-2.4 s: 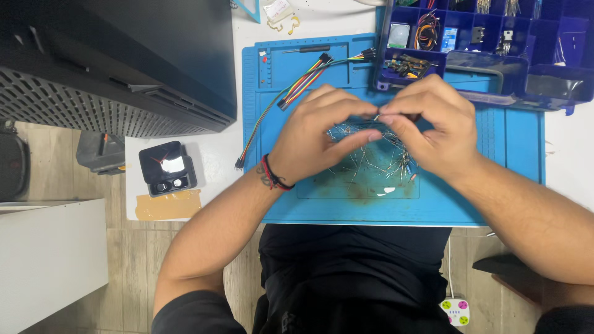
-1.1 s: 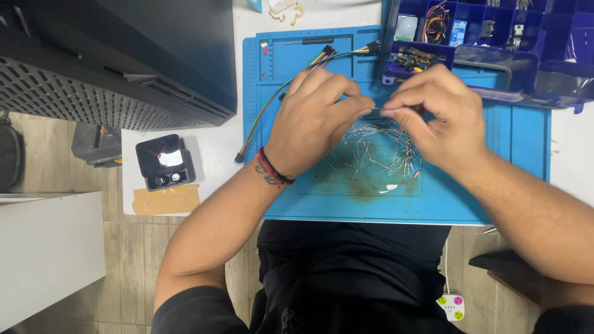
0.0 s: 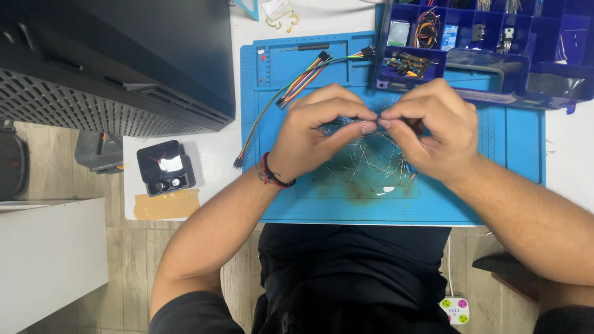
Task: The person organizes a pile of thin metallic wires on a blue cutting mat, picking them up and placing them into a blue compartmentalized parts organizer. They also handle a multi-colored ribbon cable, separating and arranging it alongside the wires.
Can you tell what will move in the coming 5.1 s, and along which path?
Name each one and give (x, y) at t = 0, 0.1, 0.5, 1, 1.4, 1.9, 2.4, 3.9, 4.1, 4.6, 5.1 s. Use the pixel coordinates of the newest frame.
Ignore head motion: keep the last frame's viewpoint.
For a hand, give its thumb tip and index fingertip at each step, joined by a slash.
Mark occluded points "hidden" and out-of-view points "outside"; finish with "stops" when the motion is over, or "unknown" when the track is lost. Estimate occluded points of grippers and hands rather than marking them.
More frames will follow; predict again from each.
left hand: (375, 132)/(377, 125) (373, 130)/(376, 127) (354, 106)/(350, 96) (356, 116)/(355, 112) (350, 146)/(355, 131) (359, 130)/(356, 129) (359, 124)/(360, 124) (368, 126)/(368, 124) (367, 125)/(369, 121) (367, 126)/(368, 123) (362, 118)/(363, 120)
right hand: (385, 118)/(385, 119) (385, 118)/(385, 120) (409, 88)/(411, 88) unknown

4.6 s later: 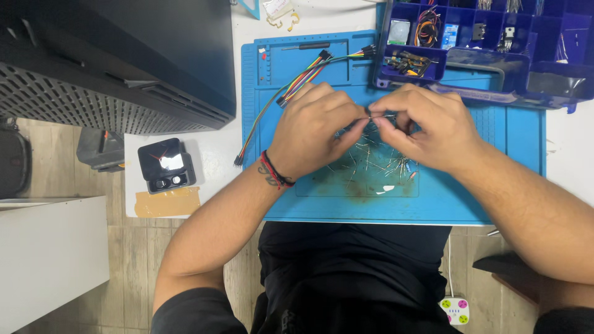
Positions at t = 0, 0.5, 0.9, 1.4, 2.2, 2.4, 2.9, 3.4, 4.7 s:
thin metallic wire: hidden hidden hidden hidden hidden hidden (351, 126) (358, 127) (362, 117)
left hand: (366, 125)/(367, 121) (362, 117)/(363, 119) (365, 117)/(358, 101) (324, 109)/(347, 98) (304, 136)/(321, 120) (322, 135)/(328, 130) (342, 128)/(337, 129) (350, 134)/(347, 133) (352, 124)/(350, 128)
right hand: (379, 119)/(376, 116) (382, 111)/(380, 113) (519, 15)/(528, 15) unknown

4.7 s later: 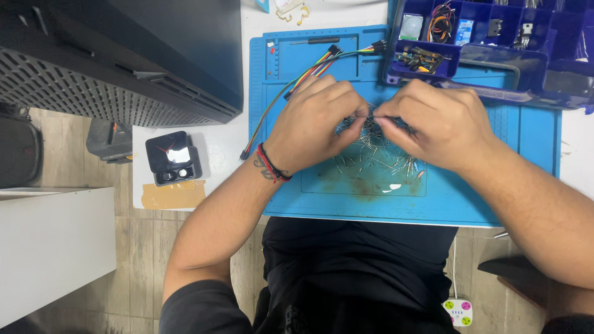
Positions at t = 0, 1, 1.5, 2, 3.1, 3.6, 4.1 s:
thin metallic wire: hidden hidden hidden hidden (451, 58) (412, 116) (529, 102)
left hand: (361, 121)/(359, 125) (372, 117)/(369, 116) (369, 110)/(363, 99) (355, 149)/(358, 115) (337, 143)/(337, 145) (367, 157)/(388, 147) (390, 190)/(393, 159)
right hand: (382, 119)/(383, 119) (386, 114)/(388, 112) outside unknown

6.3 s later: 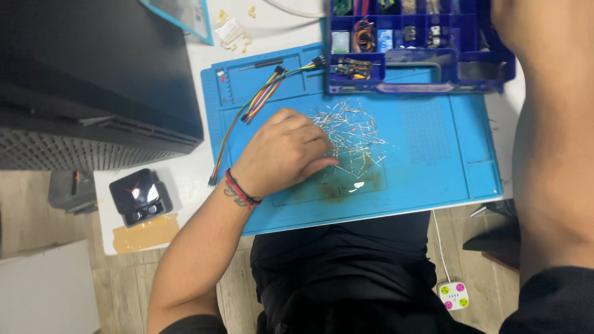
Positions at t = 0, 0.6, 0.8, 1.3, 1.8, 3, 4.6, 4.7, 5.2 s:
thin metallic wire: hidden hidden hidden hidden (367, 136) (352, 135) hidden hidden hidden
left hand: (338, 167)/(327, 154) (361, 185)/(358, 147) (365, 185)/(358, 144) (359, 160)/(349, 150) (341, 141)/(349, 142) (349, 145)/(350, 137) (347, 139)/(348, 125) (347, 138)/(347, 123) (344, 137)/(342, 119)

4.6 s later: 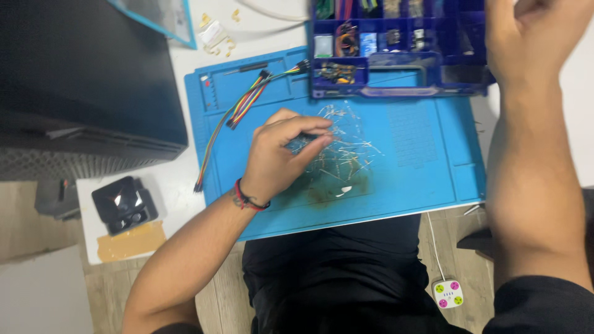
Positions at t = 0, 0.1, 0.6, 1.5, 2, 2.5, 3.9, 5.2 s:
thin metallic wire: hidden hidden hidden (324, 131) (323, 125) (323, 129) (331, 142) hidden
left hand: (331, 144)/(332, 131) (331, 144)/(331, 129) (328, 142)/(326, 125) (328, 144)/(325, 127) (320, 136)/(319, 129) (323, 139)/(322, 130) (332, 151)/(329, 148) (278, 127)/(263, 102)
right hand: outside/(510, 5) (463, 18)/(473, 13) (336, 147)/(343, 137) (342, 137)/(350, 134) (474, 17)/(483, 46) outside/(536, 20) (337, 142)/(340, 143) outside

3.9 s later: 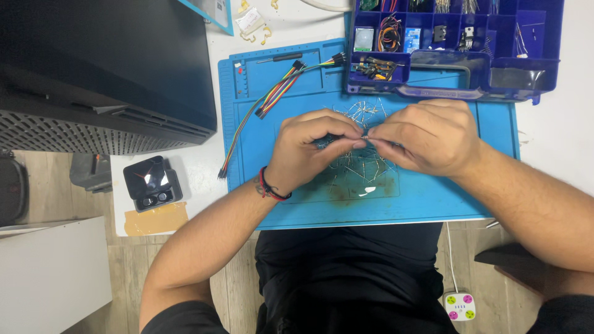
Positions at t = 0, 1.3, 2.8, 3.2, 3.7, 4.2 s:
long multi-colored ribbon cable: (260, 99) (260, 99) (260, 99) (270, 92) (250, 73) (323, 86)
left hand: (364, 148)/(362, 144) (313, 118)/(299, 91) (267, 125)/(222, 117) (279, 103)/(262, 96) (244, 93)/(247, 94) (274, 115)/(285, 95)
right hand: (371, 139)/(374, 140) outside (398, 79)/(396, 79) (402, 75)/(399, 74) (436, 81)/(523, 66) (396, 107)/(465, 69)

